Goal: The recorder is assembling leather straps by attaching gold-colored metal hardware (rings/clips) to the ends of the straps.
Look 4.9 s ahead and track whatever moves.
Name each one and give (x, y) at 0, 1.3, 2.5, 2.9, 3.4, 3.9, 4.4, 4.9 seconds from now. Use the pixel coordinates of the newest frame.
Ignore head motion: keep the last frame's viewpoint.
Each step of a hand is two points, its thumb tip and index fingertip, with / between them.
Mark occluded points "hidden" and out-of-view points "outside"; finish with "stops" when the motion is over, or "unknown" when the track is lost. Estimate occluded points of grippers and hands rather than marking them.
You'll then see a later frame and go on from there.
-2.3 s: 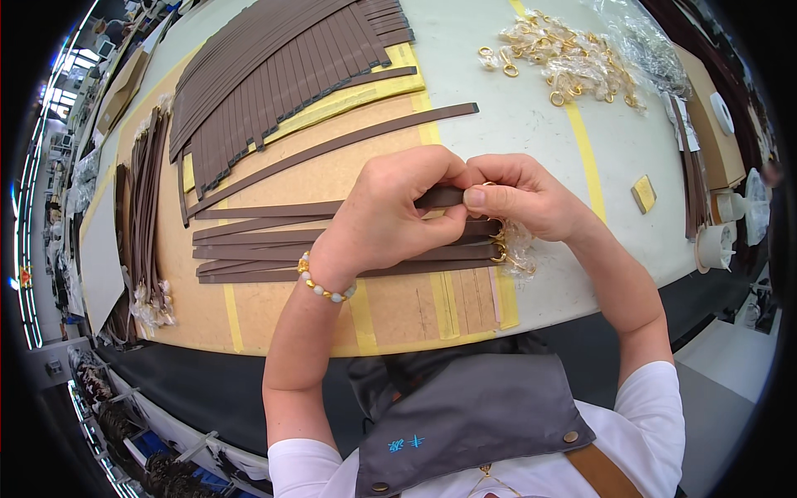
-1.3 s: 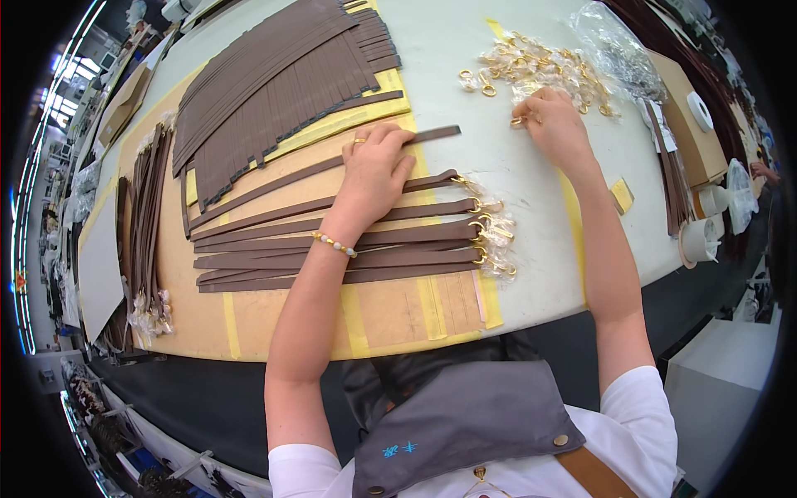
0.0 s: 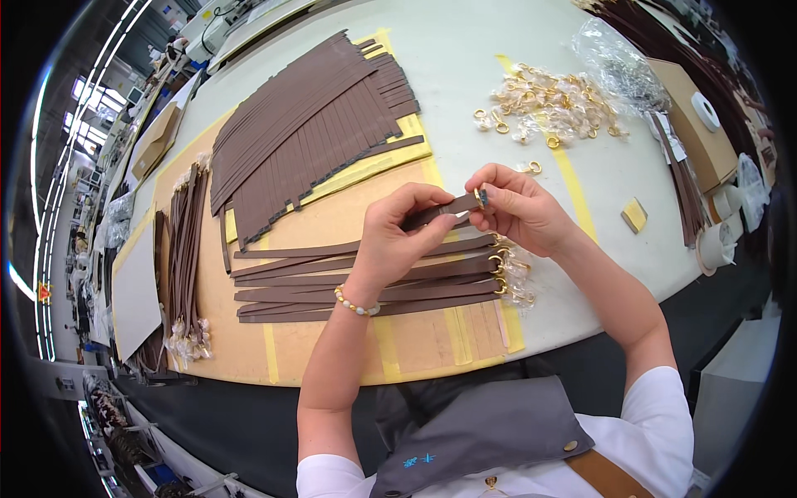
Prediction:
brown leather strap: (351, 249) (400, 187) (352, 261) (363, 266) (360, 280) (363, 279) (360, 278) (362, 271)
gold swivel clasp: (482, 199) (468, 230) (471, 244) (475, 245) (467, 257) (472, 251) stops
left hand: (448, 222)/(445, 200) (433, 220)/(435, 208) (453, 249)/(450, 240) (452, 260)/(454, 250) (458, 267)/(449, 252) (458, 268)/(452, 253) (460, 267)/(450, 254) (460, 271)/(454, 260)
right hand: (489, 188)/(470, 185) (487, 219)/(459, 212) (481, 229)/(469, 231) (466, 254)/(468, 255) (467, 253)/(474, 260) (467, 258)/(476, 262) (467, 257)/(477, 263) (467, 263)/(481, 268)

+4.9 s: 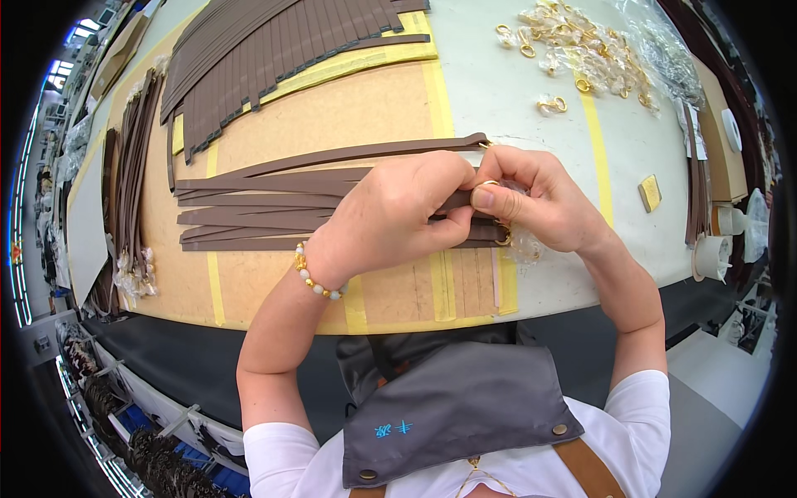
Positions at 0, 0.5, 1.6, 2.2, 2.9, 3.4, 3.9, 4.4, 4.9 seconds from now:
gold swivel clasp: (489, 186) (492, 180) (504, 182) (522, 163) hidden hidden hidden hidden hidden
bunch of brown straps with gold clasps: (319, 224) (319, 224) (319, 224) (319, 224) (296, 224) (328, 254) (367, 280) (345, 317) (91, 329)
left hand: (461, 203)/(459, 188) (444, 202)/(472, 157) (494, 206)/(473, 214) (456, 145)/(450, 155) (294, 161)/(295, 149) (262, 309)/(244, 282) (321, 349)/(341, 331) (334, 374)/(351, 368) (48, 335)/(35, 288)
right hand: (476, 194)/(490, 204) (476, 190)/(487, 195) (497, 188)/(501, 196) (490, 168)/(498, 161) (376, 263)/(376, 169) (286, 314)/(259, 250) (351, 372)/(302, 337) (344, 375)/(298, 354) (141, 378)/(171, 341)

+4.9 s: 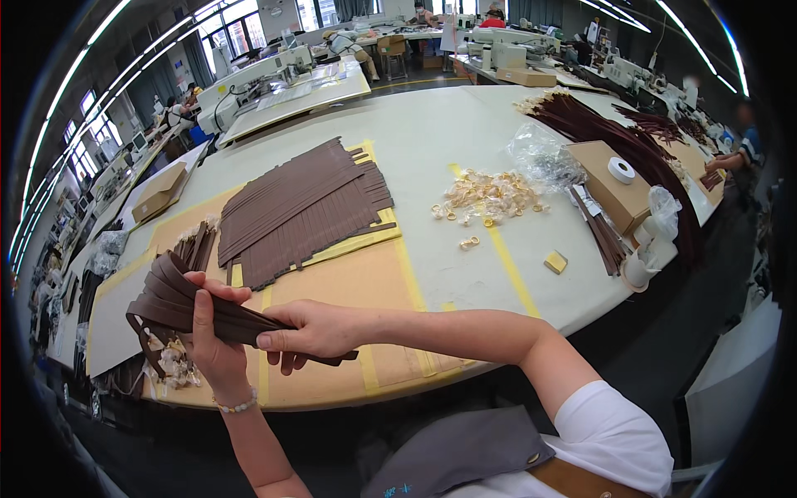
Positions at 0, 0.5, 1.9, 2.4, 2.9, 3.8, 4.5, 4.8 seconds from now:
bunch of brown straps with gold clasps: (218, 316) (326, 329) (334, 331) (325, 328) (320, 328) (332, 324) stops
plain brown leather strap: (229, 273) (229, 273) (229, 273) (232, 276) (209, 276) (334, 282) (313, 233) (312, 223)
left hand: (199, 292)/(200, 270) (338, 323)/(350, 321) (278, 331)/(268, 313) (234, 292)/(225, 293) (192, 296)/(191, 303) (296, 273)/(312, 266) (237, 256)/(234, 254) (223, 247)/(204, 255)
right hand: (257, 337)/(266, 346) (371, 325)/(389, 331) (385, 311)/(407, 314) (420, 280)/(426, 279) (419, 281)/(423, 281) (415, 299)/(419, 311) (388, 187)/(395, 197) (388, 174)/(396, 182)

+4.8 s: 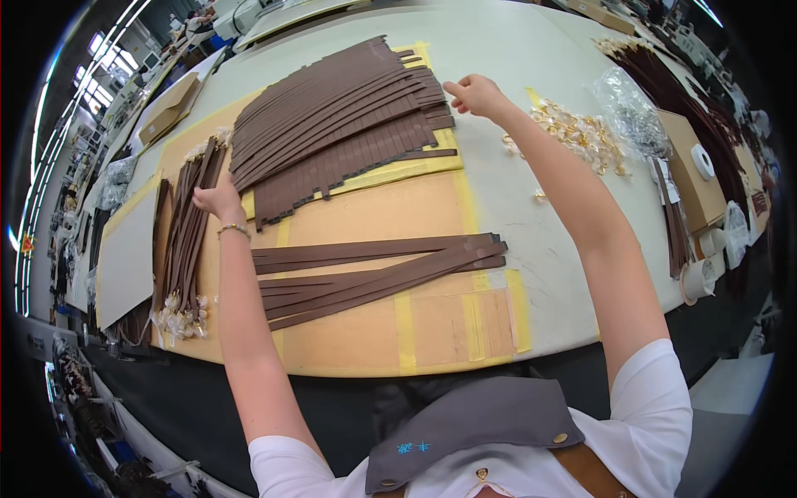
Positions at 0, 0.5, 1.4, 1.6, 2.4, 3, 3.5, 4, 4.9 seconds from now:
brown leather strap with gold clasp: hidden (368, 270) (371, 276) (371, 279) (383, 288) (378, 287) (384, 288) stops
gold swivel clasp: hidden (499, 152) (499, 187) (502, 199) (500, 244) (480, 255) (482, 269) (481, 271) (489, 265)
left hand: (227, 171)/(205, 182) (451, 238)/(446, 231) (460, 236)/(452, 226) (461, 237)/(459, 219) (469, 264)/(470, 248) (468, 265)/(465, 252) (477, 282)/(479, 271) (475, 280)/(470, 265) (475, 280)/(469, 266)
right hand: (445, 86)/(454, 97) (506, 162)/(510, 153) (501, 198)/(506, 198) (512, 195)/(500, 190) (494, 223)/(495, 240) (501, 245)/(485, 239) (481, 273)/(482, 276) stops

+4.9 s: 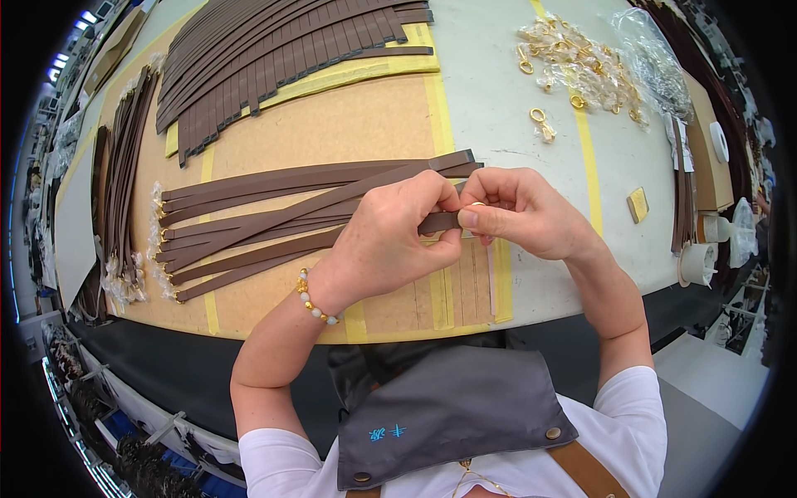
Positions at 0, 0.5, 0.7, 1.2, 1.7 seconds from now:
brown leather strap with gold clasp: (321, 239) (319, 238) (321, 236) (324, 242) (321, 266)
gold swivel clasp: (474, 209) (481, 206) (478, 207) (486, 217) (497, 228)
right hand: (464, 217)/(468, 223) (461, 216)/(466, 223) (466, 214)/(463, 223) (460, 226)/(472, 239) (460, 250)/(504, 251)

